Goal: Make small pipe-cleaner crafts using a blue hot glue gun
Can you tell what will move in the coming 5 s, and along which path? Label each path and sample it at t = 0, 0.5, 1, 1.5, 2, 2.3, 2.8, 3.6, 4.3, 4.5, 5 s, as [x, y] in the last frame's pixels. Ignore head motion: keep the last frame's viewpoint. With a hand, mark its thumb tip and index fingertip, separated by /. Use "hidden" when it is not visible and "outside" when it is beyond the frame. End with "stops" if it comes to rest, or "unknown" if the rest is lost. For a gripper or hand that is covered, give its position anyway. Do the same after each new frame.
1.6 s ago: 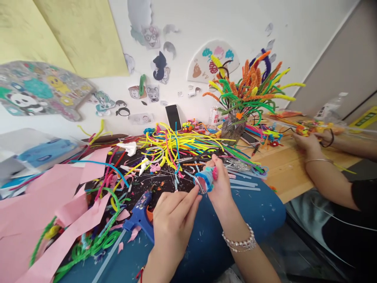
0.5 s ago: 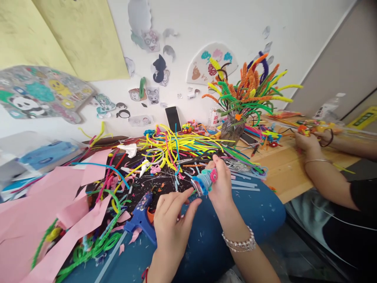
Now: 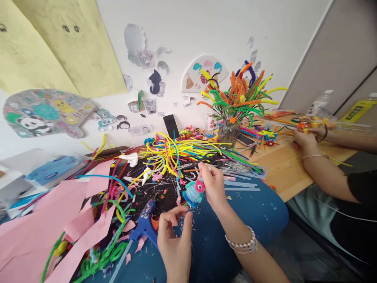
blue and pink pipe-cleaner figure with metal clip: [194, 192] [192, 194] [193, 215] [179, 217] stops
left hand: [186, 213]/[177, 227] [187, 213]/[177, 228] [179, 212]/[174, 204] [174, 204]/[174, 199] [172, 204]/[171, 202] [173, 206]/[172, 202] [173, 207]/[171, 202] [174, 209]/[171, 201] [174, 207]/[170, 204] stops
right hand: [200, 163]/[202, 181] [195, 165]/[198, 183] [173, 186]/[185, 202] [200, 202]/[198, 207] [191, 223]/[191, 225] [192, 221]/[194, 230] [192, 222]/[194, 232] [194, 226]/[207, 236] [192, 227]/[202, 236] [191, 227]/[200, 235] [193, 227]/[197, 233]

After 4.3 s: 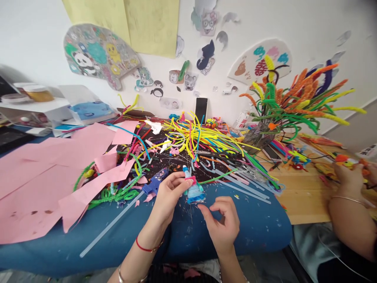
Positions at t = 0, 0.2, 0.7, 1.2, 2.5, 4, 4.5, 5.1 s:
blue and pink pipe-cleaner figure with metal clip: [194, 189] [193, 189] [194, 190] [195, 190] [194, 191] hidden [192, 197] [192, 202]
right hand: [202, 202]/[211, 212] [202, 202]/[210, 211] [204, 203]/[206, 209] [204, 202]/[207, 209] [203, 202]/[209, 214] [243, 228]/[246, 228] unknown

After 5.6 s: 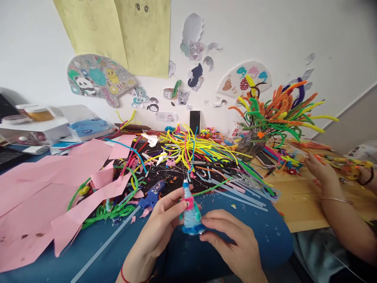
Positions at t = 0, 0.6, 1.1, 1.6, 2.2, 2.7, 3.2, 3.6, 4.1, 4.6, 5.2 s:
blue and pink pipe-cleaner figure with metal clip: [191, 215] [194, 212] [195, 211] [194, 208] [196, 210] [194, 208] [188, 204] [188, 207] [182, 206] [179, 207] [171, 206]
left hand: [190, 201]/[192, 186] [197, 200]/[198, 192] [194, 198]/[191, 194] [189, 197]/[184, 197] [191, 200]/[188, 198] [190, 198]/[186, 195] [181, 196]/[184, 191] [180, 198]/[184, 192] [173, 202]/[176, 194] [170, 205]/[174, 194] [161, 205]/[165, 193]
right hand: [201, 231]/[200, 227] [202, 229]/[205, 232] [205, 227]/[207, 221] [206, 222]/[210, 218] [208, 222]/[210, 219] [208, 224]/[209, 217] [276, 236]/[270, 264] [211, 230]/[205, 234] [201, 221]/[195, 220] [194, 217]/[187, 213] [216, 222]/[211, 229]

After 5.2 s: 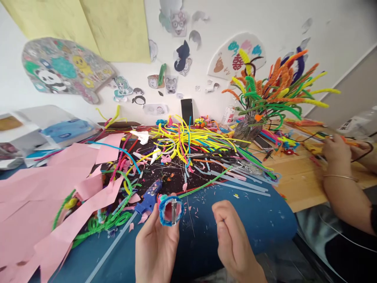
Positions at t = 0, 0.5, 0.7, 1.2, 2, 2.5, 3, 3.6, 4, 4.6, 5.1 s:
blue and pink pipe-cleaner figure with metal clip: [170, 210] [170, 213] [166, 214] [172, 212] [175, 211] [168, 211] [169, 213] [173, 213] [171, 213] [179, 216] [189, 203]
left hand: [158, 209]/[160, 197] [159, 212]/[161, 198] [157, 213]/[159, 197] [165, 212]/[165, 197] [165, 206]/[168, 196] [159, 209]/[161, 196] [164, 210]/[167, 190] [168, 210]/[172, 191] [161, 211]/[163, 195] [170, 201]/[162, 199] [183, 225]/[184, 223]
right hand: [221, 222]/[216, 232] [215, 208]/[218, 218] [226, 193]/[231, 207] [197, 231]/[192, 221] [193, 229]/[185, 230] [222, 205]/[221, 216] [214, 200]/[218, 213] [198, 231]/[192, 221] [199, 229]/[198, 235] [192, 228]/[187, 215] [202, 218]/[200, 208]

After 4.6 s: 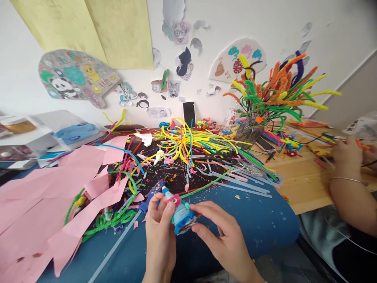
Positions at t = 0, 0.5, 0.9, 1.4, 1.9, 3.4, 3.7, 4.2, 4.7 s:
blue and pink pipe-cleaner figure with metal clip: [181, 213] [190, 202] [190, 202] [192, 203] [193, 204] [195, 208] [195, 206] [196, 210] [200, 201]
left hand: [173, 199]/[165, 198] [185, 221]/[186, 219] [183, 220]/[182, 215] [184, 222]/[186, 219] [185, 224]/[188, 218] [190, 236]/[194, 227] [189, 230]/[191, 222] [190, 230]/[193, 230] [188, 224]/[192, 216]
right hand: [193, 224]/[188, 211] [203, 215]/[201, 206] [202, 220]/[200, 212] [204, 221]/[202, 216] [205, 221]/[203, 214] [209, 222]/[210, 220] [207, 225]/[207, 216] [207, 228]/[207, 224] [208, 218]/[208, 214]

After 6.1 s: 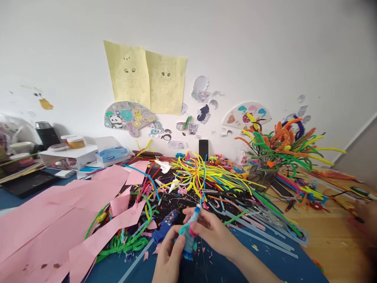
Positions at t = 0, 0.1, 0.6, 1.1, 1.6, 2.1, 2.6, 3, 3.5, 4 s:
blue and pink pipe-cleaner figure with metal clip: [189, 235] [188, 230] [188, 232] [192, 234] [201, 245] [207, 251] [213, 260] [217, 268] [216, 264] [210, 270]
left hand: [183, 231]/[188, 228] [178, 225]/[191, 226] [180, 224]/[200, 237] [189, 231]/[195, 227] [200, 243]/[197, 235] [203, 251]/[202, 239] [210, 257]/[208, 244] [223, 276]/[220, 261] [210, 256]/[208, 244] [204, 252]/[206, 259]
right hand: [192, 223]/[185, 218] [189, 213]/[184, 217] [197, 210]/[188, 216] [207, 243]/[202, 219] [213, 262]/[210, 256] [220, 268]/[216, 268] [230, 280]/[223, 264] [225, 273]/[220, 254] [224, 264]/[220, 252] [221, 269]/[214, 249]

